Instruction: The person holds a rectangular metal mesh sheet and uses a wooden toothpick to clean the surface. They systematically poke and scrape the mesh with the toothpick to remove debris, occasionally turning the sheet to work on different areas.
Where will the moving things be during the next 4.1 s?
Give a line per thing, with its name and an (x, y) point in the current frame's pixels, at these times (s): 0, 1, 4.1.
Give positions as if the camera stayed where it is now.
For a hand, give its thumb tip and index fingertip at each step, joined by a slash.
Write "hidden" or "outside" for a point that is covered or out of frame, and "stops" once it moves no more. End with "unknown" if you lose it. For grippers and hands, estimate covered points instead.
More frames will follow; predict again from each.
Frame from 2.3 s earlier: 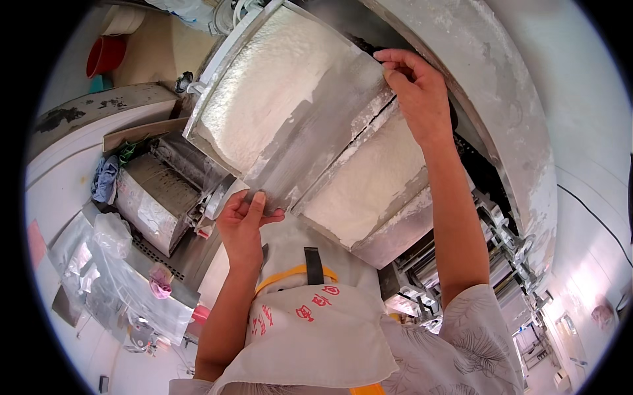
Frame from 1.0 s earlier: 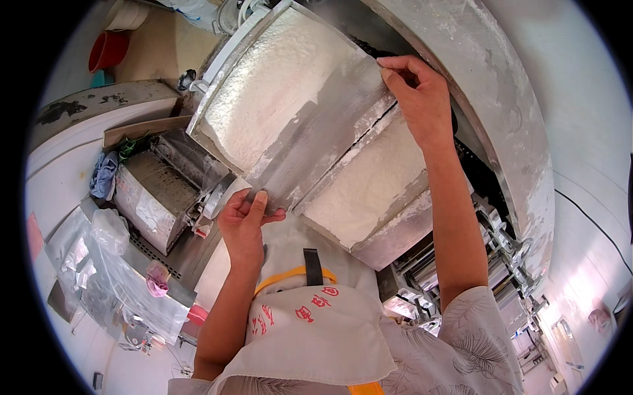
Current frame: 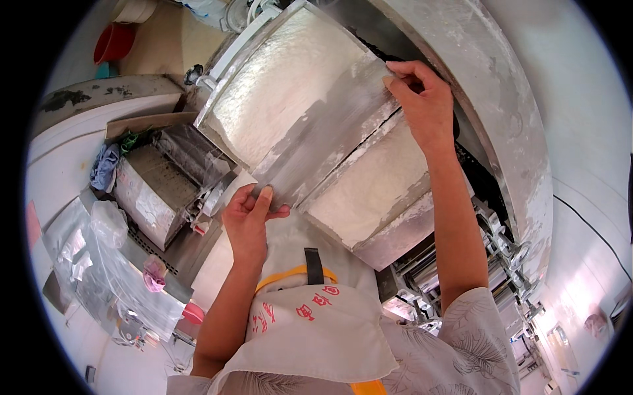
rectangular metal mesh sheet: (324, 136) (321, 142) (147, 360)
left hand: (266, 189)/(262, 184) (264, 198)/(265, 195) (150, 370)/(150, 364)

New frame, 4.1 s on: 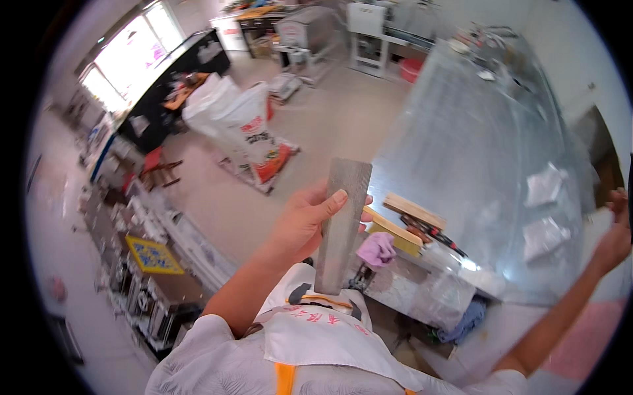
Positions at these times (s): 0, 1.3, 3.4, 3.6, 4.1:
rectangular metal mesh sheet: (342, 225) (253, 231) hidden (253, 238) (255, 240)
left hand: (344, 193)/(357, 183) (256, 220)/(284, 212) unknown
right hand: (630, 206)/(629, 196) (267, 220)/(262, 210) (268, 223)/(265, 215) stops

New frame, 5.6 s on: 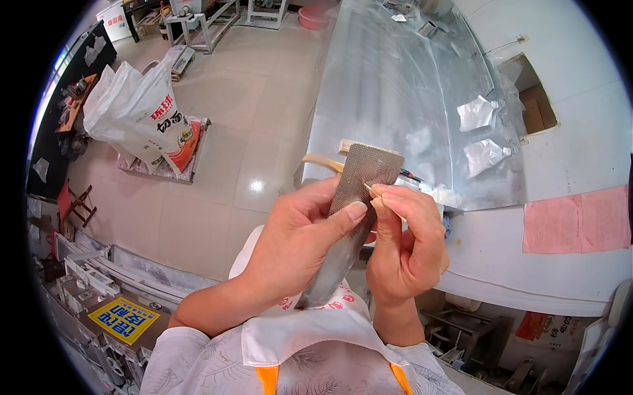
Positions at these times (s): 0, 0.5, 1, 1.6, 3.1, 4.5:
rectangular metal mesh sheet: (348, 226) (347, 226) (349, 224) (351, 223) (353, 221) (352, 210)
wooden toothpick: (384, 200) (380, 199) (394, 195) (396, 192) (395, 194) (413, 188)
left hand: (364, 210)/(375, 191) (359, 209)/(369, 189) (365, 207)/(374, 187) (365, 208)/(375, 189) (368, 205)/(377, 183) (363, 186)/(375, 171)
right hand: (377, 202)/(391, 196) (368, 202)/(383, 192) (381, 197)/(398, 189) (388, 194)/(400, 188) (387, 195)/(399, 187) (399, 191)/(419, 181)

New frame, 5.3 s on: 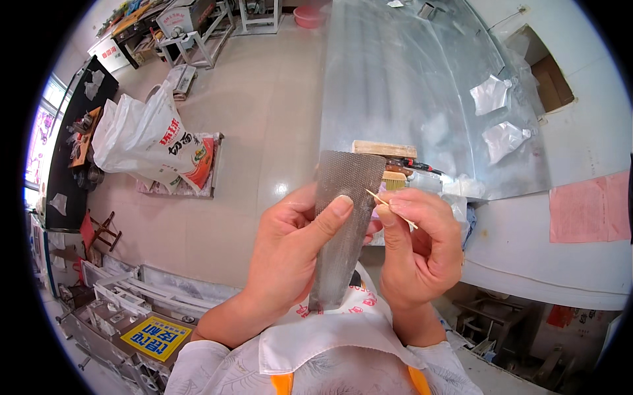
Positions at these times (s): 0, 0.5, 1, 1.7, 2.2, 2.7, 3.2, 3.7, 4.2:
rectangular metal mesh sheet: (340, 232) (342, 234) (340, 235) (340, 238) (341, 236) (343, 233) (344, 231) (292, 203) (258, 203)
wooden toothpick: (392, 208) (387, 206) (385, 206) (382, 205) (381, 205) (386, 200) (402, 211) (356, 195) hidden
left hand: (344, 196)/(360, 191) (347, 199)/(362, 197) (346, 200)/(361, 190) (347, 212)/(355, 189) (349, 210)/(358, 190) (351, 200)/(365, 190) (352, 199)/(366, 186) (292, 185)/(296, 144) (238, 192)/(211, 126)
right hand: (376, 215)/(395, 204) (371, 209)/(389, 199) (369, 210)/(389, 200) (367, 208)/(387, 197) (367, 209)/(382, 200) (370, 205)/(390, 194) (386, 211)/(407, 203) (368, 208)/(356, 184) (285, 225)/(284, 215)

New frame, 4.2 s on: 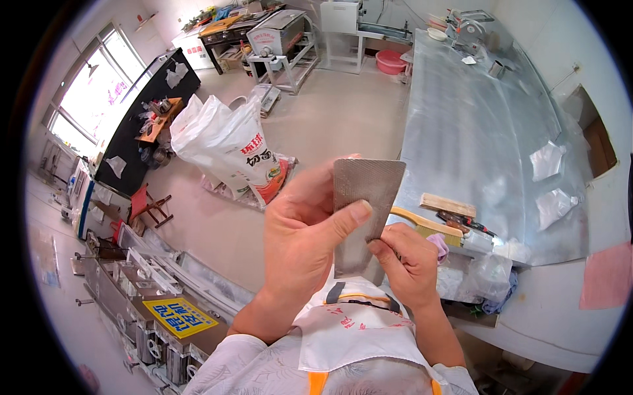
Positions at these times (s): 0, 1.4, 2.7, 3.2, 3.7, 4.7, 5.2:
rectangular metal mesh sheet: (362, 223) (341, 233) (344, 259) (345, 261) (347, 258) stops
left hand: (364, 209)/(350, 158) (317, 194)/(326, 193) (343, 256)/(340, 239) (343, 258)/(339, 241) (348, 254)/(343, 239) (352, 254)/(347, 237) (351, 252)/(349, 237)
right hand: (371, 246)/(371, 238) (361, 251)/(361, 253) (360, 260)/(368, 252) (359, 259)/(365, 250) (360, 255)/(369, 247) (362, 257)/(368, 249) (364, 261)/(365, 250)

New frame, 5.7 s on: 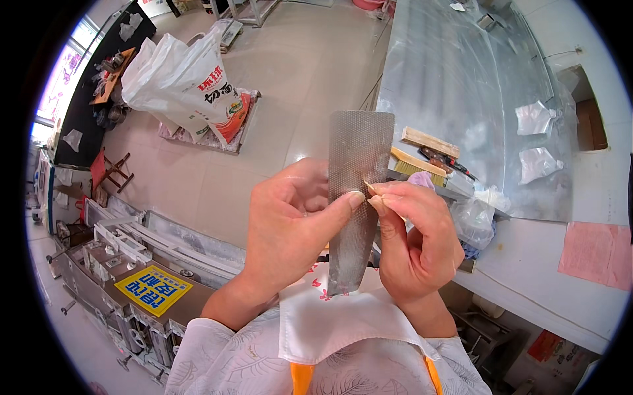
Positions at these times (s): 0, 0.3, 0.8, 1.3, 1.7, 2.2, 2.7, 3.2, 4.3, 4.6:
rectangular metal mesh sheet: (355, 204) (356, 203) (358, 201) (359, 198) (359, 196) (360, 194) (366, 193) (362, 192) (359, 195) (358, 196)
wooden toothpick: (386, 200) (387, 198) (388, 196) (392, 196) (389, 194) (386, 190) (394, 193) (400, 189) (388, 194) (408, 199)
right hand: (374, 205)/(388, 195) (373, 204)/(388, 194) (376, 200)/(393, 191) (378, 200)/(392, 191) (377, 197)/(392, 188) (376, 195)/(388, 184) (382, 197)/(399, 188) (391, 192)/(407, 183) (378, 198)/(392, 189) (389, 201)/(416, 196)

